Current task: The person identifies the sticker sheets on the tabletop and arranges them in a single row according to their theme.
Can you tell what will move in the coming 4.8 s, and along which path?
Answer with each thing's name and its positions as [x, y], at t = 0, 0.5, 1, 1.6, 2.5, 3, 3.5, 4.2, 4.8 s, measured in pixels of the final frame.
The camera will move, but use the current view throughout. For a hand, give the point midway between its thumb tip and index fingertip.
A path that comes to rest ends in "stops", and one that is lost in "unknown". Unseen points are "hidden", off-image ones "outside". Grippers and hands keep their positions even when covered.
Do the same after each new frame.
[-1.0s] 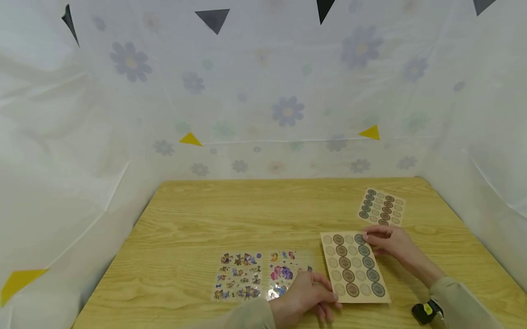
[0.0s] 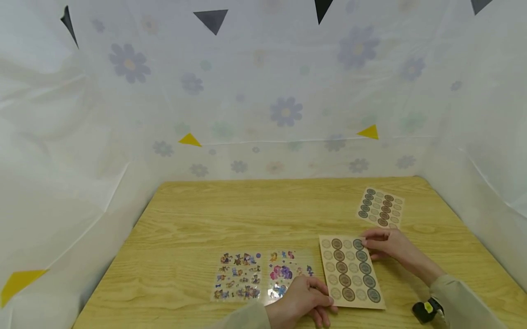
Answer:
left hand: [336, 299] [332, 301] [337, 310] outside outside outside outside [342, 328] [336, 309]

